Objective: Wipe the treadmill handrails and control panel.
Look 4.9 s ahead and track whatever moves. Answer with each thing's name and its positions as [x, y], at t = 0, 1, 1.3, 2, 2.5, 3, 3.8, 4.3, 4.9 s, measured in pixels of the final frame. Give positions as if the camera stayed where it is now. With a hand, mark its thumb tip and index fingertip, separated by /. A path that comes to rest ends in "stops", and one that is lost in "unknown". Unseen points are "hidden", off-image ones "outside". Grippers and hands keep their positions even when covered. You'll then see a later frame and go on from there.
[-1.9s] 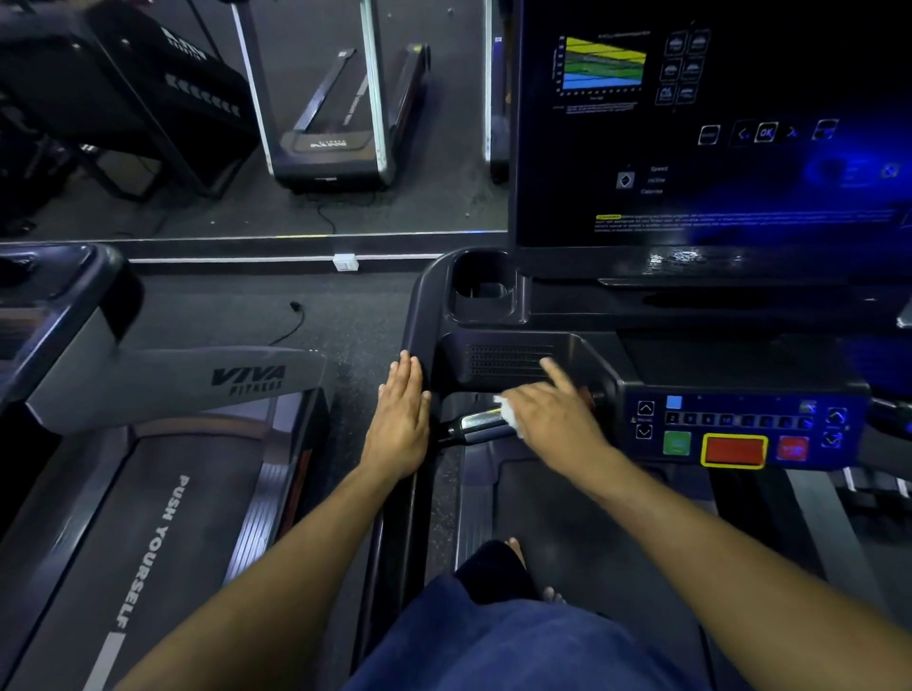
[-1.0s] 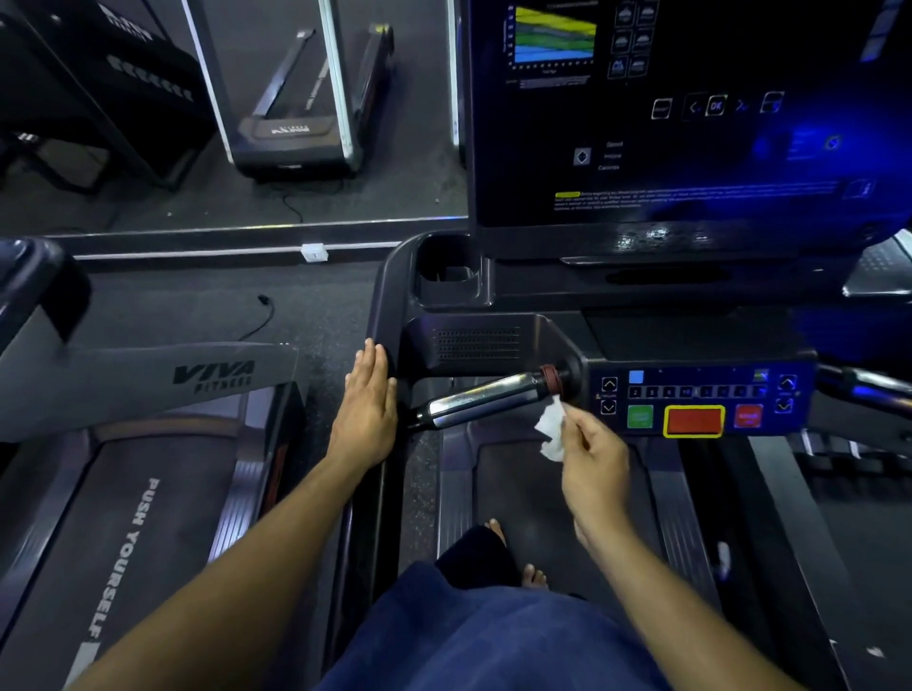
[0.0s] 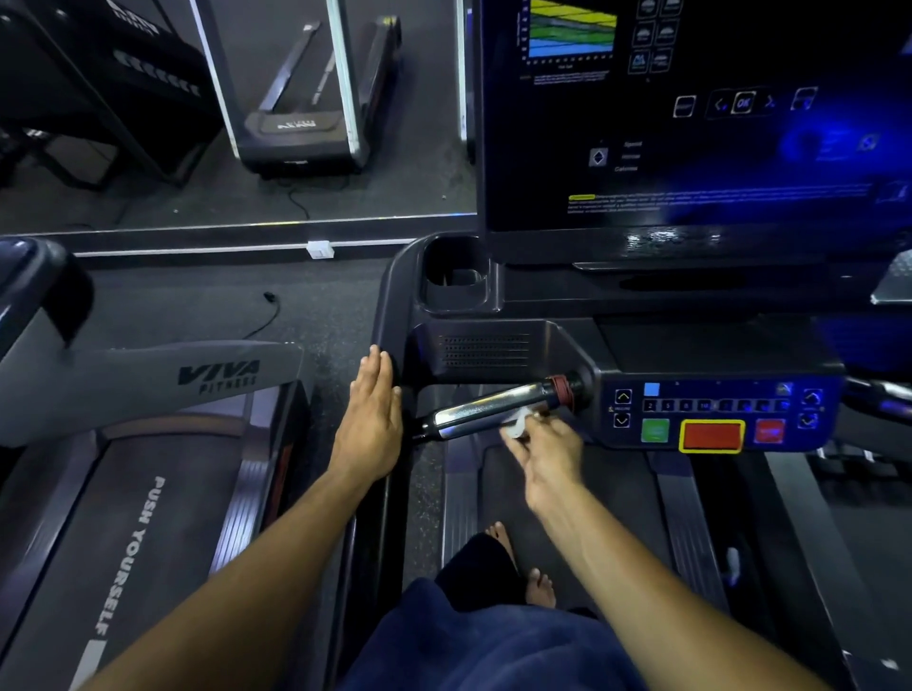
white wet wipe: [517, 422] [554, 474] [658, 470] [842, 430] outside outside [884, 352] outside outside
left hand: [394, 388]/[381, 352] [471, 398]/[466, 355] [653, 405]/[664, 361] [817, 391]/[845, 344] [872, 362]/[839, 316] [871, 363]/[845, 311] [878, 362]/[830, 311] [883, 363]/[827, 312] [871, 366]/[818, 315]
right hand: [521, 421]/[520, 415] [564, 485]/[552, 465] [677, 479]/[666, 451] [854, 437]/[852, 412] outside outside [899, 351]/[886, 346] outside outside

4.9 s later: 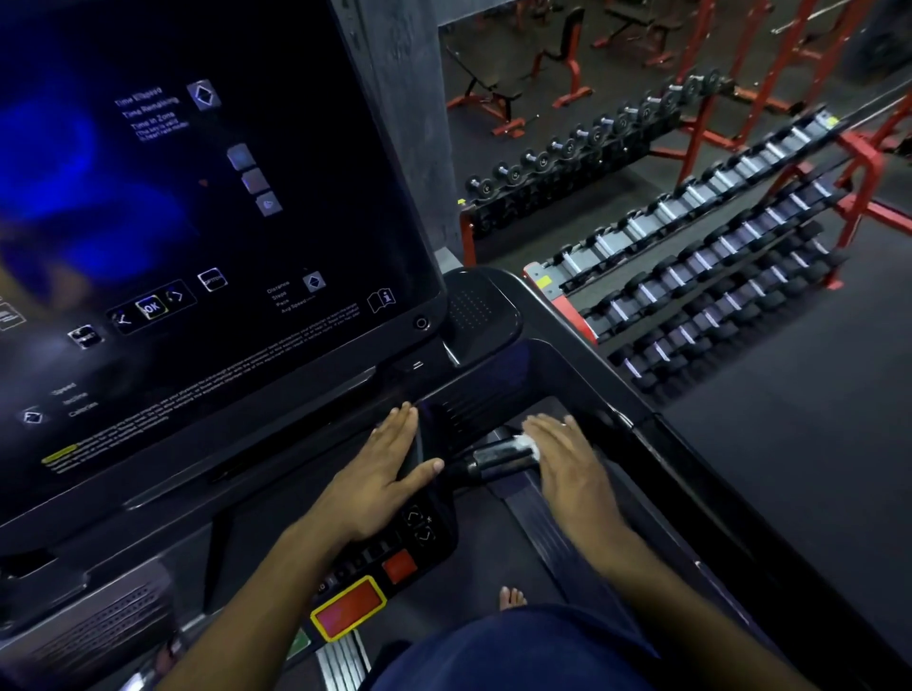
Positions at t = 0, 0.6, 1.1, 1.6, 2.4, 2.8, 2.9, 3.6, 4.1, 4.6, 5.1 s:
white wet wipe: [527, 446] [546, 427] [581, 473] [477, 484] [419, 565] [348, 569] [403, 527] [236, 682] [187, 634] [185, 543] [349, 451]
left hand: [437, 464]/[413, 408] [434, 465]/[412, 409] [436, 466]/[412, 411] [408, 485]/[400, 432] [167, 617]/[198, 549] [157, 630]/[188, 554] [155, 633]/[188, 554] [149, 667]/[158, 582] [137, 680]/[147, 601] outside/[134, 610] [135, 655]/[151, 573]
right hand: [532, 447]/[518, 430] [562, 421]/[556, 429] [579, 455]/[575, 461] [487, 456]/[466, 453] [424, 588]/[414, 571] [369, 569]/[355, 567] [414, 536]/[403, 535] [263, 674]/[248, 682] [202, 635]/[190, 638] [192, 536]/[190, 538] [369, 441]/[368, 444]

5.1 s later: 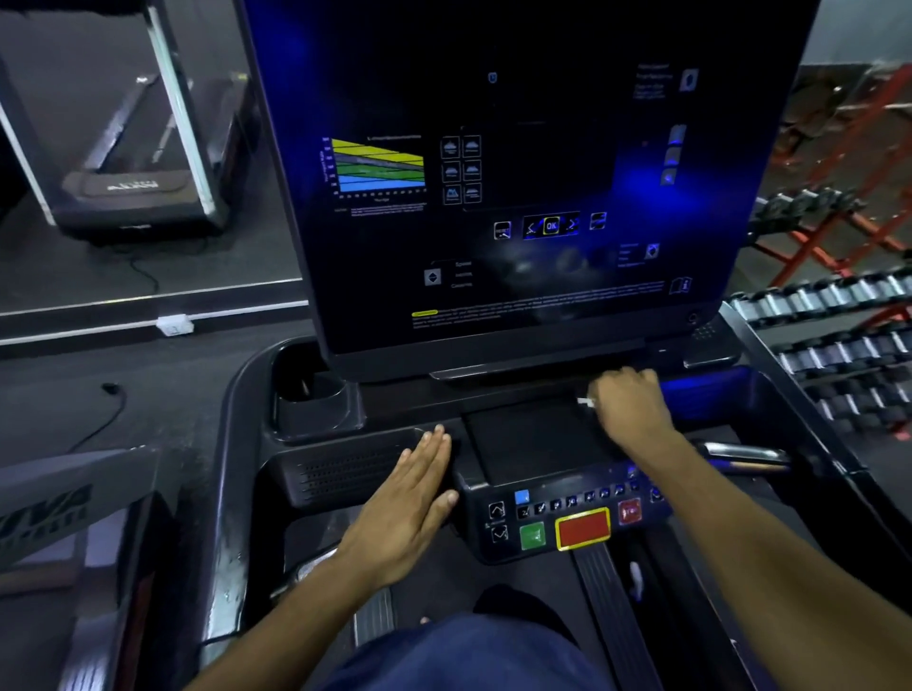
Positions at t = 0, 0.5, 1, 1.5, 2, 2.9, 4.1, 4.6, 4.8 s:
white wet wipe: [586, 402] [560, 430] [543, 405] [642, 447] [566, 447] hidden outside hidden hidden
left hand: [454, 491]/[445, 435] [461, 478]/[455, 430] [464, 472]/[457, 427] [482, 445]/[461, 421] [473, 517]/[439, 477] [356, 634]/[309, 581] outside unknown
right hand: [615, 399]/[604, 402] [579, 470]/[567, 427] [559, 428]/[540, 405] [648, 439]/[637, 437] [577, 458]/[575, 458] [327, 506]/[318, 510] outside unknown

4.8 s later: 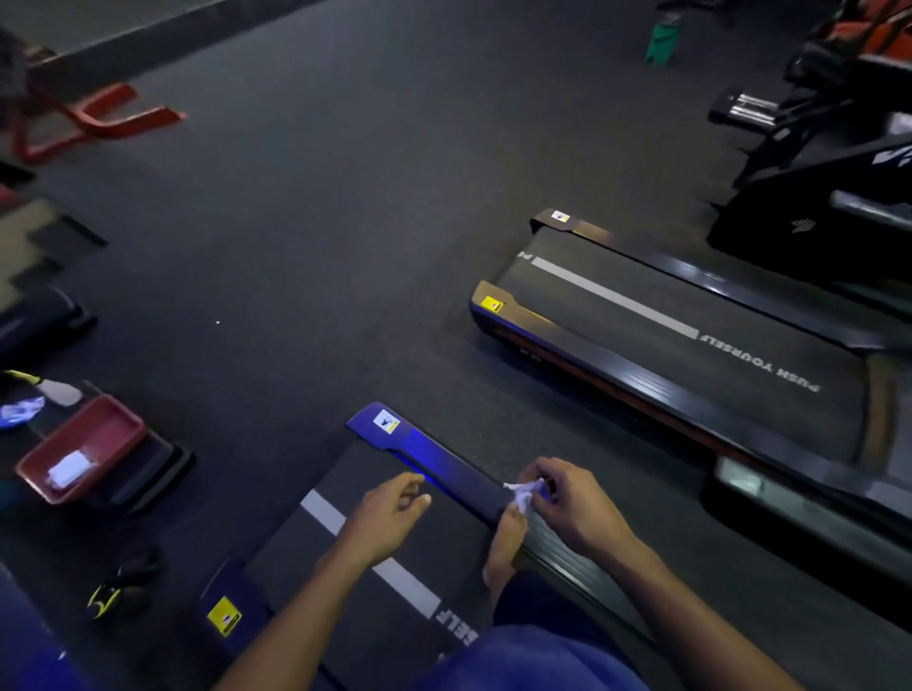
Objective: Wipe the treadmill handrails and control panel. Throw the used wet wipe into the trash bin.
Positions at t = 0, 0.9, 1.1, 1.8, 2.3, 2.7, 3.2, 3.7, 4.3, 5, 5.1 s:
white wet wipe: [523, 493] [538, 286] [525, 262] [557, 222] [509, 197] [447, 196] [439, 150] [444, 107] [492, 89] [549, 32] [557, 26]
left hand: [425, 501]/[424, 482] [461, 288]/[463, 283] [459, 257]/[463, 252] [516, 197]/[521, 196] [446, 192]/[448, 188] [409, 196]/[409, 193] [395, 137]/[395, 138] [411, 108]/[412, 111] [461, 77]/[465, 78] [514, 37]/[514, 40] [522, 31]/[522, 35]
right hand: [532, 499]/[527, 497] [538, 288]/[536, 282] [526, 264]/[524, 256] [560, 224]/[560, 220] [507, 197]/[505, 191] [449, 198]/[446, 193] [439, 154]/[437, 149] [448, 106]/[445, 104] [493, 91]/[494, 86] [551, 34]/[551, 29] [559, 27]/[560, 23]

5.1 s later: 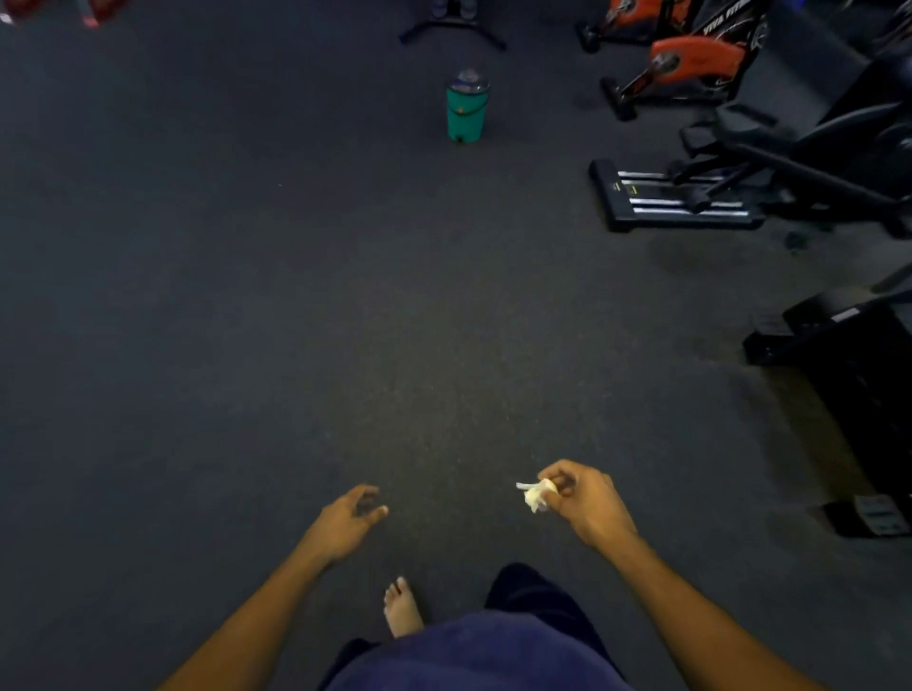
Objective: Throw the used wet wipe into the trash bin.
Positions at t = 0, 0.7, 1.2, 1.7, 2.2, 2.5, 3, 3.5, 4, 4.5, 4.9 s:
white wet wipe: [537, 494] [538, 239] [519, 121] [537, 59] [519, 3] outside [492, 29] [485, 81] [484, 82] [470, 74] hidden
left hand: [386, 502]/[382, 487] [445, 227]/[438, 230] [442, 131]/[436, 138] [481, 55]/[474, 64] [480, 10]/[476, 18] [469, 3]/[465, 11] [463, 33]/[456, 45] [458, 76]/[450, 81] [454, 63]/[443, 72] [449, 43]/[449, 51] [449, 39]/[446, 46]
right hand: [544, 490]/[540, 480] [541, 245]/[540, 236] [522, 121]/[521, 116] [541, 63]/[540, 56] [521, 3]/outside [514, 3]/outside [494, 28]/[493, 28] [485, 78]/[486, 82] [481, 79]/[485, 84] [475, 73]/[476, 74] [479, 62]/[480, 65]

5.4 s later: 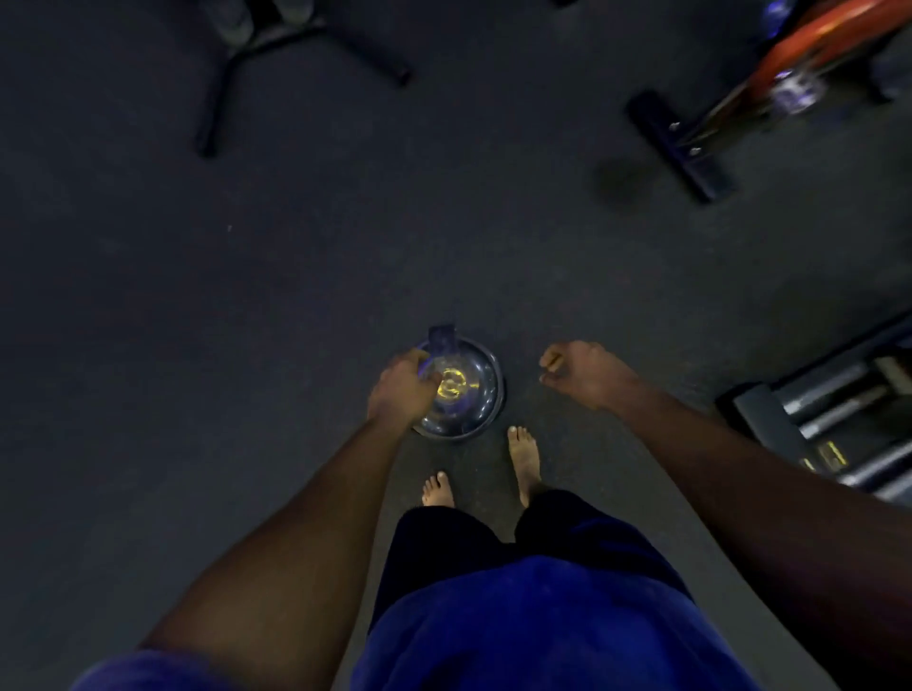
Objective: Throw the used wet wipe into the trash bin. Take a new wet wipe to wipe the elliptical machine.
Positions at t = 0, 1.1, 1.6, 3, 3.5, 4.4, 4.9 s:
left hand: [439, 371]/[432, 359] outside unknown
right hand: [548, 376]/[549, 369] outside unknown

